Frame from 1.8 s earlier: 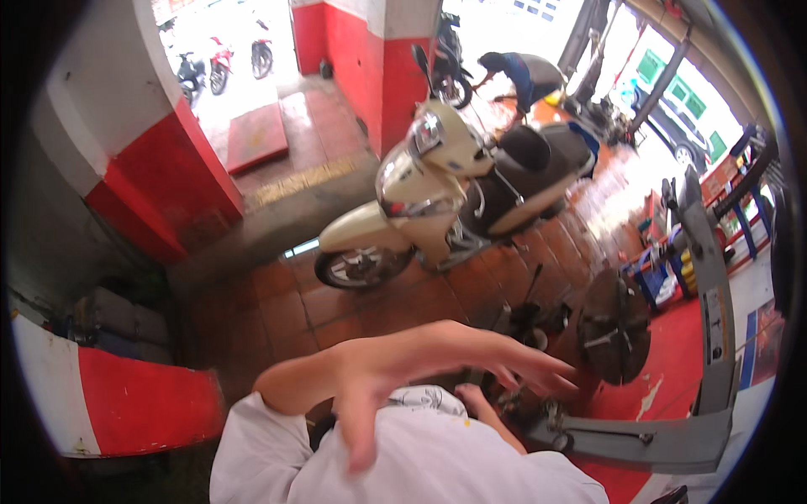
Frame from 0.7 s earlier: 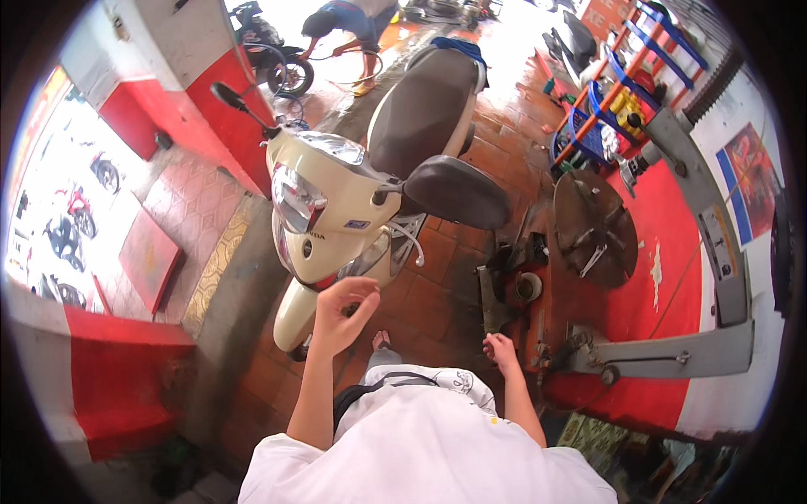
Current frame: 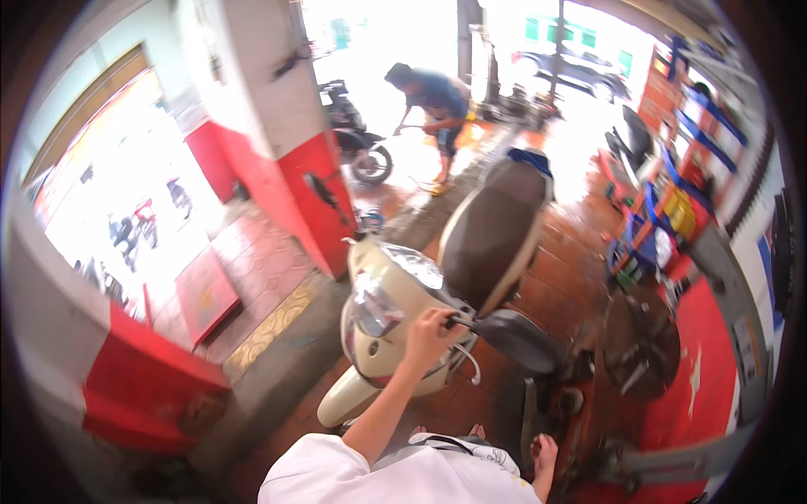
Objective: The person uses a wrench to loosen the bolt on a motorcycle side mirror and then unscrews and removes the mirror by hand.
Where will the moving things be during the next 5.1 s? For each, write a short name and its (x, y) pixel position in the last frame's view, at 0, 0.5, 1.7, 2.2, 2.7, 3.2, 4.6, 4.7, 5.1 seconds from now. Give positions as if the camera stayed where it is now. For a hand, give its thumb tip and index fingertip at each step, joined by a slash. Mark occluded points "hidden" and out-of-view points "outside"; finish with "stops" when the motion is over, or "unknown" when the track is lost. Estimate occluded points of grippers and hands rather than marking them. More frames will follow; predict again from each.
black motorcycle side mirror: (517, 339) (540, 333) (497, 341) (512, 339) (524, 336) stops
larger silver wrench: hidden hidden hidden (628, 379) (633, 386) (627, 382) hidden hidden (463, 435)
smaller silver combination wrench: (634, 377) (634, 377) (632, 372) (631, 377) (627, 382) (621, 363) (380, 455) (383, 454) (424, 448)
left hand: (462, 328)/(454, 316) (460, 318)/(454, 306) (446, 327)/(423, 326) (452, 338)/(437, 334) (466, 343)/(453, 337) (509, 358)/(504, 353) (410, 455)/(390, 436) (411, 458)/(389, 436) (406, 463)/(404, 449)
right hand: (539, 436)/(538, 436) (571, 397)/(567, 397) (629, 372)/(628, 377) (628, 375)/(620, 384) (627, 383)/(619, 390) (627, 380)/(621, 388) (391, 485)/(387, 469) (392, 483)/(389, 467) (424, 464)/(446, 467)

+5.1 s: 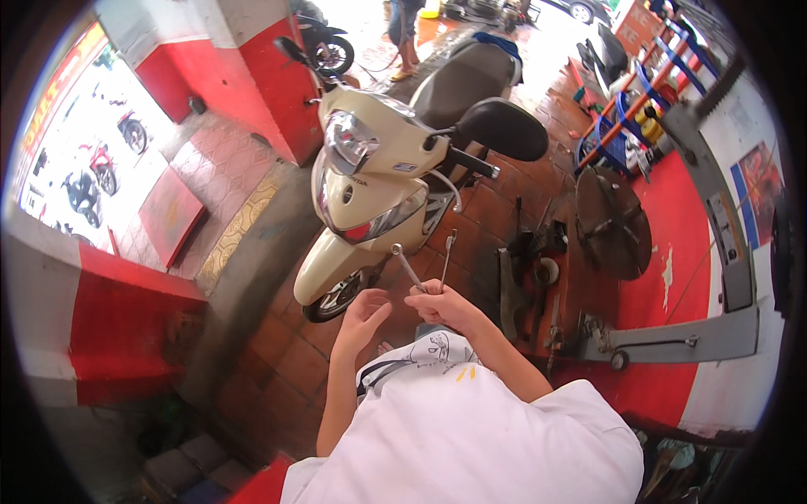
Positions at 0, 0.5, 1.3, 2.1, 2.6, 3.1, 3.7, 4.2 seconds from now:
larger silver wrench: (448, 262) (456, 229) (451, 218) (455, 236) (508, 248) (566, 256) (605, 258) (565, 260)
smaller silver combination wrench: (409, 270) (431, 240) (391, 224) (402, 211) (482, 222) (564, 228) (606, 244) (607, 241)
left hand: (389, 308)/(385, 295) (406, 280)/(408, 271) (371, 240)/(374, 240) (402, 219)/(400, 210) (466, 225)/(462, 218) (524, 240)/(518, 229) (522, 224)/(514, 217) (516, 220)/(514, 221)
right hand: (409, 300)/(433, 303) (432, 261)/(450, 277) (417, 229)/(394, 239) (429, 238)/(412, 244) (484, 268)/(477, 268) (552, 267)/(547, 269) (595, 258)/(592, 259) (556, 261)/(555, 270)

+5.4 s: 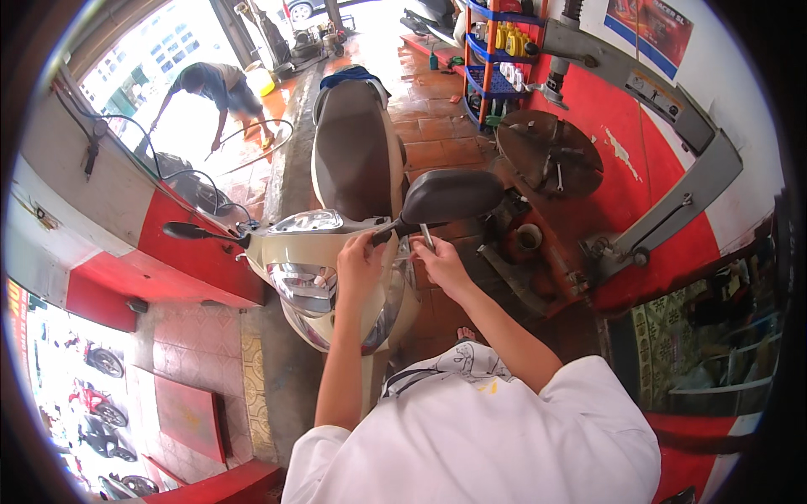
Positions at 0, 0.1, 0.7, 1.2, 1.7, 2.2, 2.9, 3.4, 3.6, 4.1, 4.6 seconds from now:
larger silver wrench: (427, 237) (416, 238) (389, 205) (387, 207) (376, 209) (375, 207) (376, 203) (376, 200) (377, 200) (378, 199) (403, 215)
left hand: (383, 248)/(376, 235) (382, 248)/(373, 237) (376, 240)/(377, 238) (368, 240)/(372, 240) (370, 239)/(373, 240) (374, 240)/(376, 242) (370, 249)/(364, 242) (367, 246)/(366, 241) (371, 244)/(367, 242) (378, 246)/(372, 231) (377, 240)/(375, 232)
right hand: (417, 244)/(409, 246) (402, 241)/(397, 238) (392, 234)/(390, 228) (385, 236)/(387, 239) (385, 235)/(379, 238) (381, 226)/(380, 233) (385, 220)/(378, 227) (391, 224)/(390, 228) (376, 231)/(379, 233) (377, 231)/(385, 236) (392, 229)/(388, 235)

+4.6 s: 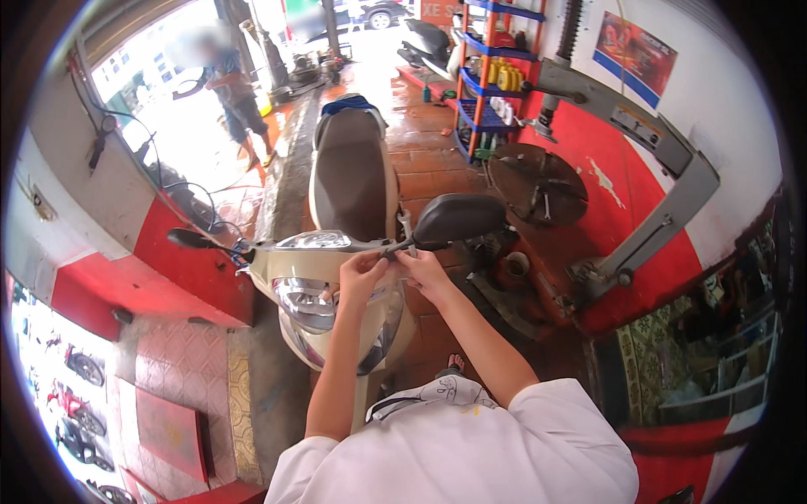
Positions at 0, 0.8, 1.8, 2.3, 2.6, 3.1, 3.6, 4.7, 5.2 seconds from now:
larger silver wrench: (409, 237) (406, 243) (398, 220) (422, 273) (415, 270) (406, 269) hidden (405, 265) (406, 265)
left hand: (384, 260)/(381, 253) (384, 255)/(387, 248) (376, 259)/(377, 247) (373, 258)/(375, 235) (420, 249)/(421, 236) (434, 245)/(425, 243) (424, 253)/(417, 236) (450, 247)/(440, 235) (450, 243)/(442, 236)
right hand: (398, 250)/(394, 256) (404, 254)/(402, 261) (403, 250)/(404, 255) (435, 274)/(439, 280) (420, 269)/(431, 270) (407, 273)/(422, 275) (422, 270)/(428, 269) (420, 270)/(432, 272) (412, 267)/(430, 273)

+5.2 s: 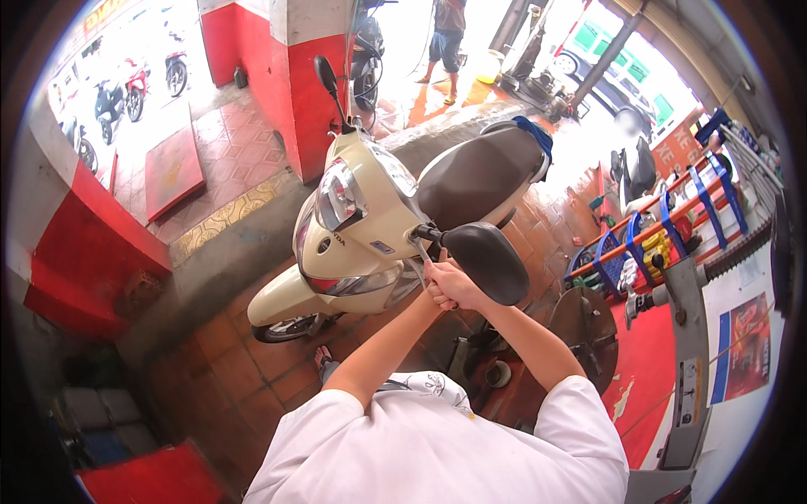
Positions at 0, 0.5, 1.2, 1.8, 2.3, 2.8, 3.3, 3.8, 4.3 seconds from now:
black motorcycle side mirror: (484, 261) (484, 261) (448, 144) (467, 255) (334, 184) (469, 151) (440, 269) (382, 147) (497, 186)
larger silver wrench: (424, 256) (418, 262) (460, 231) (462, 217) (455, 217) (460, 215) (449, 217) (461, 218) (449, 225)
left hand: (474, 290)/(475, 278) (471, 283)/(470, 273) (430, 187)/(432, 193) (428, 236)/(431, 222) (378, 203)/(379, 200) (430, 195)/(424, 189) (418, 241)/(419, 230) (392, 179)/(389, 178) (447, 214)/(440, 202)
right hand: (425, 263)/(430, 282) (431, 265)/(434, 278) (455, 250)/(451, 257) (449, 233)/(448, 234) (441, 234)/(442, 232) (441, 235)/(441, 232) (433, 237)/(433, 234) (443, 237)/(444, 234) (434, 239)/(436, 236)

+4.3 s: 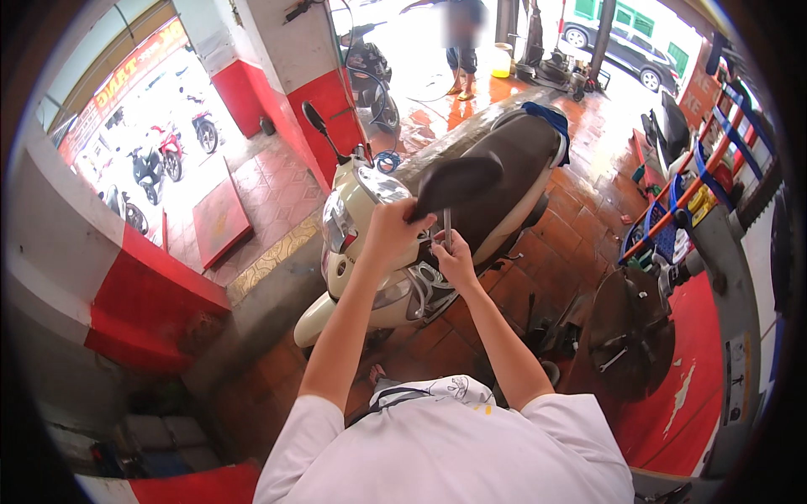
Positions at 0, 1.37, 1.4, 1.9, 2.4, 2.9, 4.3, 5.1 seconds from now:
black motorcycle side mirror: (456, 183) (384, 278) (403, 276) (326, 186) (442, 167) (351, 281) (308, 201) (375, 206)
larger silver wrench: (448, 231) (447, 221) (446, 221) (455, 220) (447, 224) (440, 227) (447, 226) (431, 275)
left hand: (428, 220)/(421, 210) (387, 249)/(388, 238) (395, 249)/(397, 238) (372, 213)/(373, 214) (409, 211)/(409, 205) (379, 247)/(378, 241) (353, 207)/(359, 211) (391, 238)/(403, 251)
right hand: (434, 247)/(437, 244) (434, 248)/(436, 244) (434, 248)/(437, 245) (437, 245)/(439, 242) (433, 247)/(435, 243) (425, 248)/(428, 244) (434, 249)/(437, 244) (427, 295)/(421, 297)

